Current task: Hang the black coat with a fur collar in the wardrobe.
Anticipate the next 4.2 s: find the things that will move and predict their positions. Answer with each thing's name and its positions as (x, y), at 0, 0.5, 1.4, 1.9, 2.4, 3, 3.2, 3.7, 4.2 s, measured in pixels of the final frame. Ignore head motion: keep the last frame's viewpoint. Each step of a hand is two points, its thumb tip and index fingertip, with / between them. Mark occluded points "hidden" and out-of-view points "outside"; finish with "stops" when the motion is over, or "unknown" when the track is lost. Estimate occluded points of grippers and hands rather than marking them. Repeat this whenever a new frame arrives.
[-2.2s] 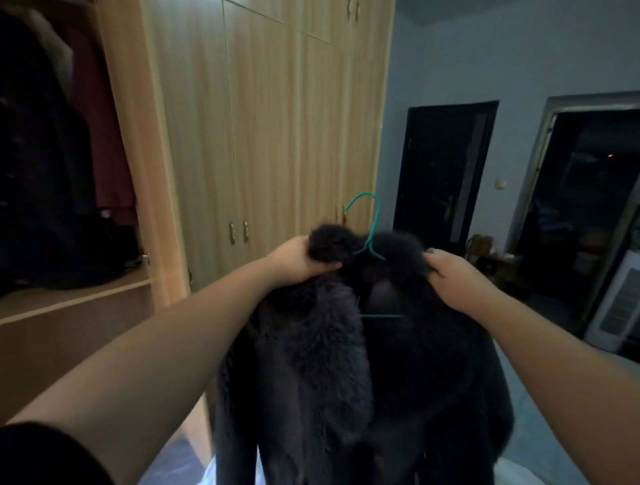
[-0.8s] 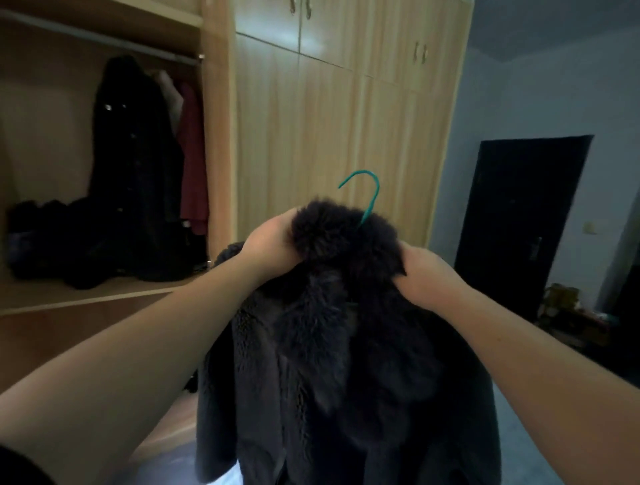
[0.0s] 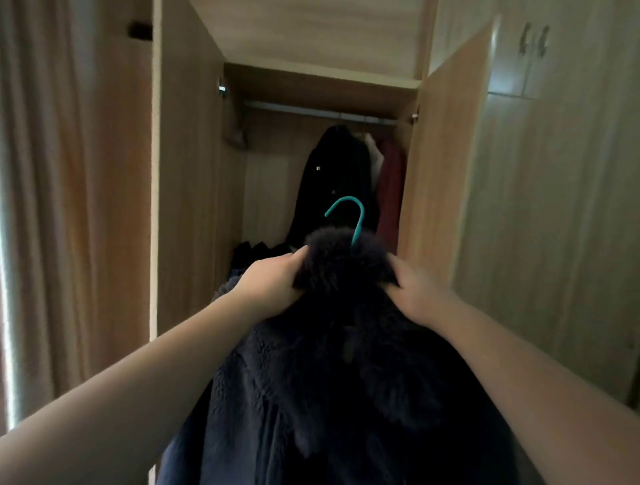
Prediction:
black fur-collared coat on a teal hanger: (340, 375) (295, 331) (314, 226) (321, 183) (327, 164) (323, 172) (321, 215) stops
left hand: (312, 278)/(318, 241) (262, 254)/(264, 240) (298, 183)/(297, 165) (298, 161)/(299, 148) (306, 146)/(307, 134) (302, 153)/(303, 140) (300, 157)/(300, 145) (290, 180)/(288, 166) (301, 247)/(301, 229)
right hand: (371, 278)/(364, 253) (320, 261)/(315, 236) (337, 179)/(336, 166) (337, 151)/(333, 140) (341, 134)/(336, 127) (331, 140)/(330, 133) (322, 146)/(326, 133) (329, 184)/(331, 170) (348, 259)/(352, 241)

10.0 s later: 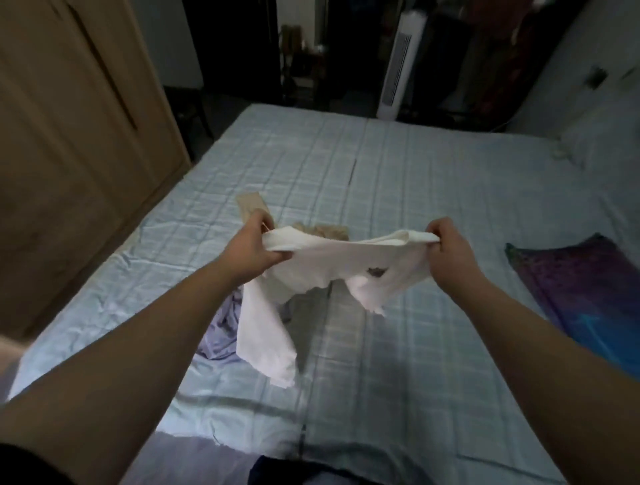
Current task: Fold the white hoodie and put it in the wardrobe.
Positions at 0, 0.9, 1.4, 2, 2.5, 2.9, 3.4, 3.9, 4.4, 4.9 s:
white sweatshirt with mandala print: (335, 265) (401, 327) (388, 321) (444, 309) (421, 291) (404, 298) (404, 306) (405, 314) stops
left hand: (291, 256)/(272, 233) (243, 105)/(240, 126) (233, 101)/(240, 122) (347, 147)/(337, 156) (378, 220)/(374, 222) (368, 235)/(363, 234) (378, 241)/(379, 233) (363, 340)/(366, 326) (327, 380)/(351, 361) (327, 386)/(351, 365)
right hand: (434, 245)/(426, 238) outside outside outside (477, 235)/(479, 241) (453, 252)/(456, 255) (455, 255)/(460, 253) (443, 368)/(444, 351) (455, 433)/(437, 395) (461, 439)/(442, 402)

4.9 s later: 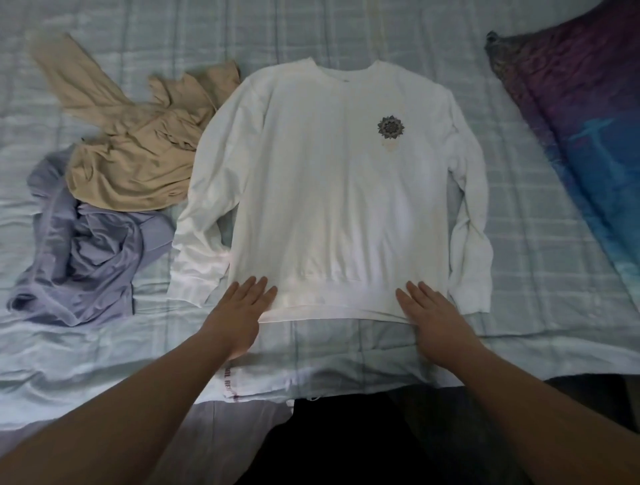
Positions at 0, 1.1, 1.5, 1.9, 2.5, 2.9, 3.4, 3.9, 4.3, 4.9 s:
white sweatshirt with mandala print: (342, 190) (403, 173) (443, 162) (469, 160) (445, 145) (363, 137) (319, 158) (295, 162) (279, 187) (177, 138)
left hand: (248, 315)/(275, 279) (515, 220)/(526, 192) (584, 197)/(588, 172) (583, 208)/(584, 183) (538, 167)/(544, 135) (345, 119)/(346, 83) (226, 159)/(227, 129) (183, 214)/(180, 195) (184, 268)/(178, 269) (6, 200)/outside
right hand: (426, 327)/(401, 290) (627, 232)/(623, 229) outside outside outside (421, 39)/(421, 40) (256, 114)/(260, 118) (232, 181)/(217, 167) (221, 234)/(201, 216) (126, 205)/(113, 182)

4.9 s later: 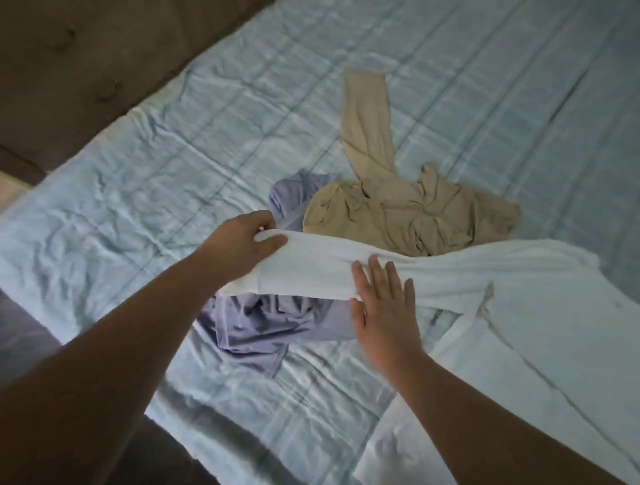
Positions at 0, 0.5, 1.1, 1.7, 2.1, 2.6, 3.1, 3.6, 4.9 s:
white sweatshirt with mandala print: (535, 375) (486, 347) (525, 361) (577, 418) (511, 398) (511, 398) (527, 415) (577, 482) outside
left hand: (281, 235)/(268, 238) (256, 241)/(245, 246) (290, 212)/(290, 200) outside outside outside (396, 473)/(372, 452) outside (568, 334)/(585, 344)
right hand: (357, 299)/(359, 264) (342, 288)/(346, 260) (372, 282)/(380, 245) (637, 463)/outside outside outside outside outside outside

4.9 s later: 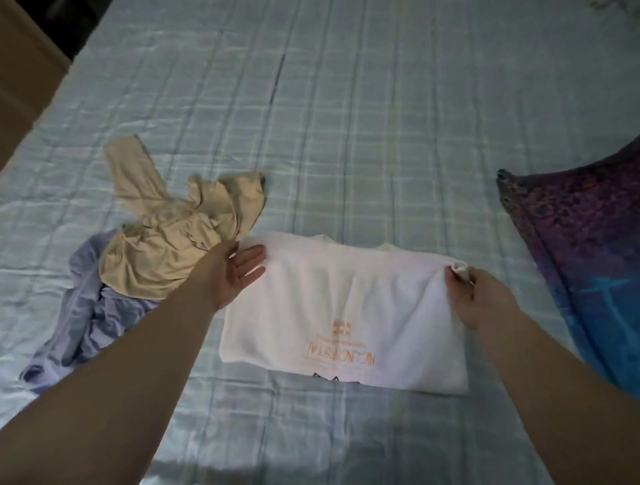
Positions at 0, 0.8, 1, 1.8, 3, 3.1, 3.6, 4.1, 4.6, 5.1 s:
white sweatshirt with mandala print: (345, 315) (350, 298) (350, 298) (349, 308) (317, 291) (292, 286) (272, 292) (290, 295) stops
left hand: (241, 244)/(251, 244) (307, 272)/(306, 250) (292, 295)/(291, 270) (402, 320)/(408, 293) (303, 249)/(330, 244) (261, 248)/(286, 242) (223, 271)/(237, 257) (275, 291)/(276, 266) (281, 261)/(283, 238) (278, 277)/(283, 251)
right hand: (459, 253)/(450, 277) (410, 276)/(416, 258) (407, 301)/(411, 277) (451, 358)/(473, 350) (295, 337)/(306, 306) (254, 334)/(260, 303) (216, 338)/(213, 315) (307, 284)/(320, 261) (308, 259)/(316, 237) (305, 273)/(312, 248)

